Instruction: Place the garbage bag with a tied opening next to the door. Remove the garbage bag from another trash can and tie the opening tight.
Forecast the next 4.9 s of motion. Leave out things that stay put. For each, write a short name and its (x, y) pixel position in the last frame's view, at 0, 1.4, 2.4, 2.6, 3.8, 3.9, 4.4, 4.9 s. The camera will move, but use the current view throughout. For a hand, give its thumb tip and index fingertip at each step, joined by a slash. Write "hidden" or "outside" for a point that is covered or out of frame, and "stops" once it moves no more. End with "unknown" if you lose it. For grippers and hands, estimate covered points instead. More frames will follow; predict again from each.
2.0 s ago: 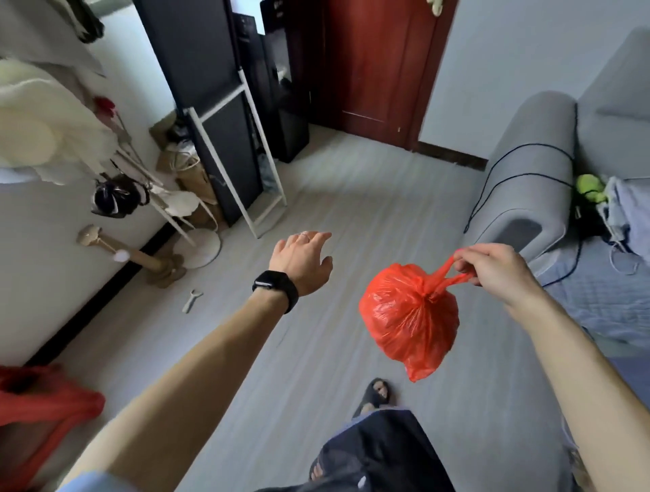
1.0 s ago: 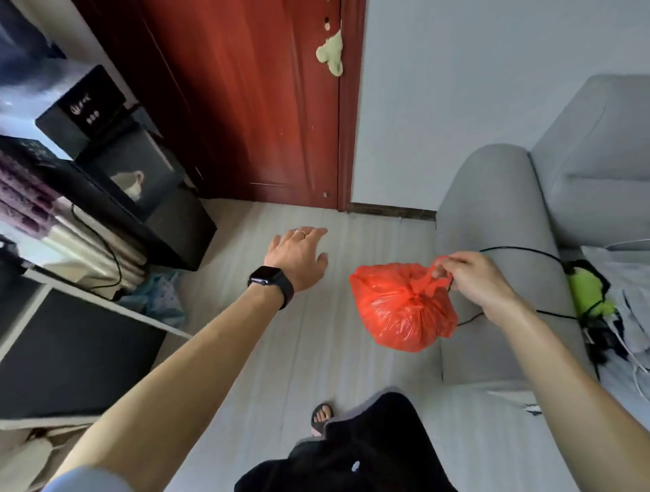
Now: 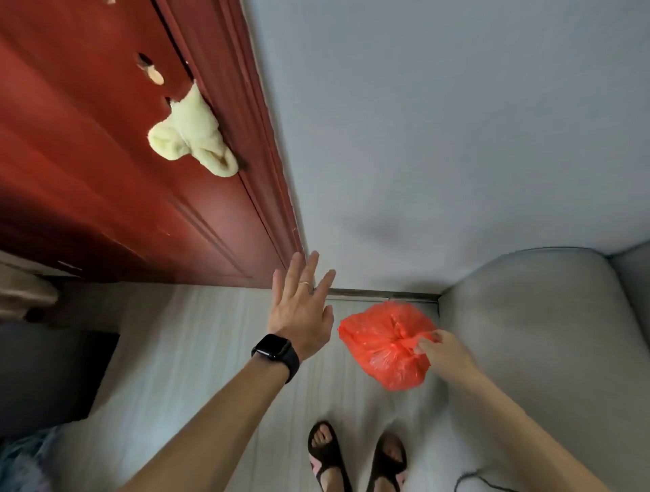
red plastic garbage bag: (389, 344) (403, 328) (403, 328) hidden hidden hidden hidden hidden
left hand: (327, 307)/(332, 270) (347, 269)/(348, 235) unknown
right hand: (418, 343)/(417, 351) (402, 256)/(391, 249) unknown

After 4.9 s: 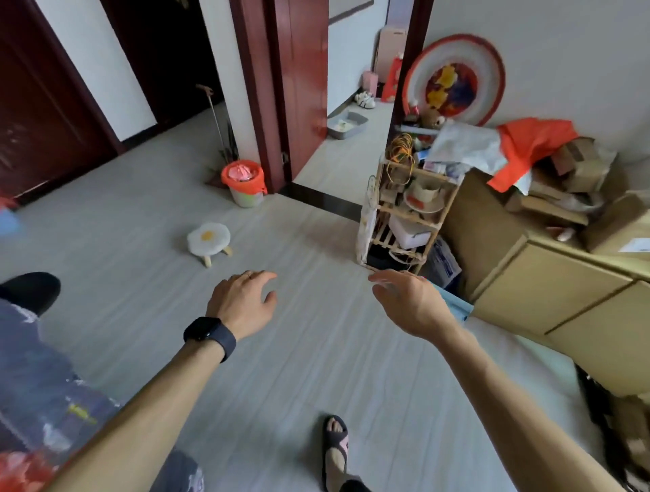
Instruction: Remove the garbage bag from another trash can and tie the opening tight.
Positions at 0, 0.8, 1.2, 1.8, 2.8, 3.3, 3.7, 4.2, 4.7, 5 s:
left hand: (273, 292)/(274, 273) (217, 129)/(220, 126) (208, 105)/(210, 104) (197, 78)/(199, 78) (227, 147)/(228, 149) (234, 164)/(236, 165) (228, 171)/(229, 180) (219, 176)/(222, 178) (219, 171)/(220, 178) (218, 167)/(219, 168)
right hand: (377, 287)/(367, 279) (278, 118)/(276, 119) (257, 96)/(255, 99) (237, 69)/(234, 74) (250, 153)/(255, 156) (260, 166)/(259, 172) (262, 175)/(263, 188) (253, 182)/(255, 183) (252, 180)/(253, 181) (257, 168)/(259, 168)

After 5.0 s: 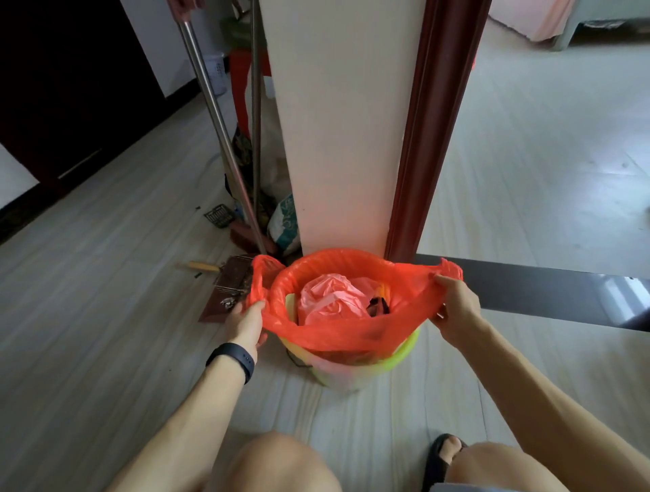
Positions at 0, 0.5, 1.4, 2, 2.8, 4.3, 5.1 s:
red plastic garbage bag: (343, 309) (344, 301) (343, 292) (346, 295) (338, 300) (581, 342) (549, 388)
left hand: (265, 302)/(263, 301) (291, 262)/(273, 261) (303, 218)/(301, 231) (331, 193)/(333, 186) (288, 217)/(289, 227) (542, 319)/(530, 236) (602, 396)/(584, 371)
right hand: (431, 281)/(434, 277) (381, 248)/(389, 263) (406, 208)/(401, 223) (349, 215)/(347, 184) (345, 221)/(353, 236) (585, 245)/(571, 253) outside

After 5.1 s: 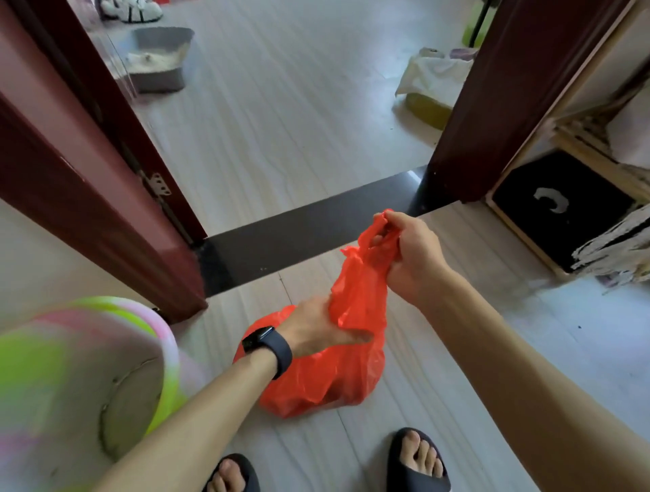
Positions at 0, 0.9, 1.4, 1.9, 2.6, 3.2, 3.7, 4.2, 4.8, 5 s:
red plastic garbage bag: (325, 360) (319, 350) (328, 368) (324, 376) (321, 390) (325, 383) (325, 379) (327, 378) (334, 377) (337, 379)
left hand: (371, 334)/(356, 312) (295, 278)/(290, 265) (317, 282)/(320, 293) (316, 320)/(310, 311) (324, 309)/(325, 318) (349, 340)/(346, 330) (334, 324)/(326, 333) (338, 302)/(345, 344) (338, 305)/(340, 290) (334, 301)/(322, 281)
right hand: (378, 219)/(377, 219) (362, 301)/(359, 307) (350, 321)/(340, 328) (364, 312)/(358, 313) (334, 323)/(326, 333) (351, 304)/(335, 324) (343, 336)/(334, 342) (351, 325)/(348, 322) (344, 324)/(337, 312) (342, 331)/(334, 328)

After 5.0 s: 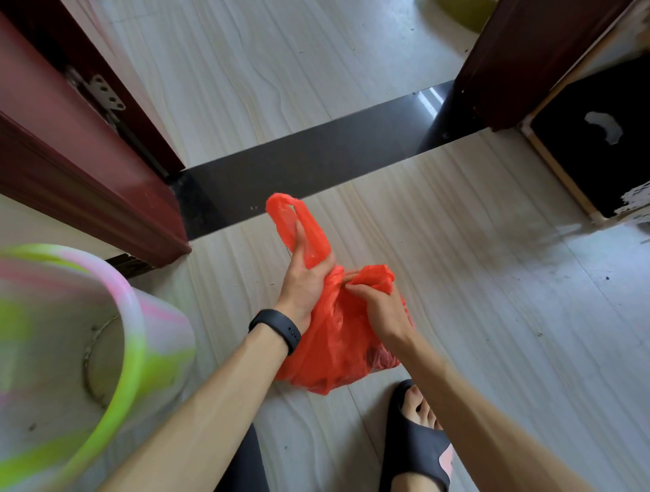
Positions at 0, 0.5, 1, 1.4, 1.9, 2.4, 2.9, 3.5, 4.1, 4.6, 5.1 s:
red plastic garbage bag: (339, 340) (340, 329) (320, 324) (318, 317) (319, 317) (330, 334) (340, 350) (324, 356) (327, 357) (343, 359) (340, 362)
left hand: (337, 251)/(323, 226) (304, 273)/(306, 253) (257, 290)/(258, 274) (248, 255)/(237, 277) (295, 275)/(288, 275) (337, 284)/(333, 279) (357, 300)/(351, 299) (350, 299)/(352, 309) (355, 301)/(355, 305) (363, 299)/(366, 307) (346, 300)/(347, 307)
right hand: (346, 286)/(337, 282) (399, 277)/(404, 288) (441, 316)/(441, 310) (419, 294)/(405, 301) (356, 310)/(355, 300) (354, 284)/(344, 297) (366, 273)/(351, 285) (359, 308)/(347, 306) (362, 320)/(371, 319) (365, 301)/(372, 301) (366, 293)/(356, 295)

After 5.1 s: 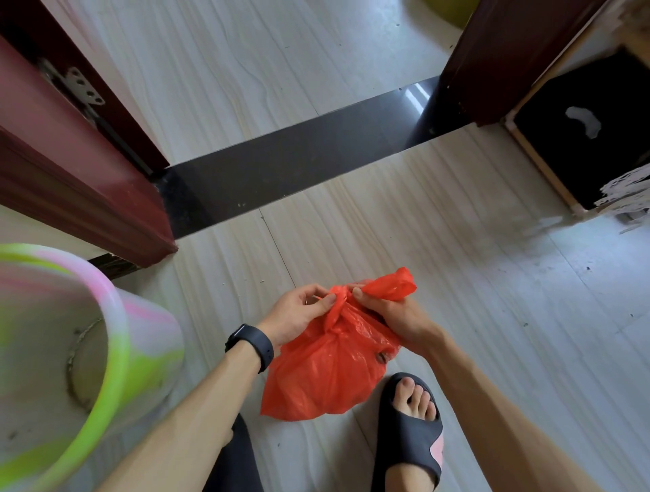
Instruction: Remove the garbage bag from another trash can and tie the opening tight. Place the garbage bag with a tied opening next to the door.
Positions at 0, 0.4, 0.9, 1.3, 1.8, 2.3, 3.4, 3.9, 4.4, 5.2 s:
red plastic garbage bag: (331, 357) (324, 342) (338, 320) (345, 312) (333, 316) (347, 289) hidden hidden hidden hidden
left hand: (336, 295)/(337, 302) (324, 284)/(319, 287) (320, 281)/(317, 250) (335, 275)/(334, 270) (322, 289)/(319, 288) (349, 312)/(343, 255) unknown
right hand: (356, 287)/(345, 290) (357, 266)/(352, 282) (366, 247)/(365, 256) (370, 226)/(367, 255) (374, 221)/(370, 245) (363, 182)/(353, 182) unknown

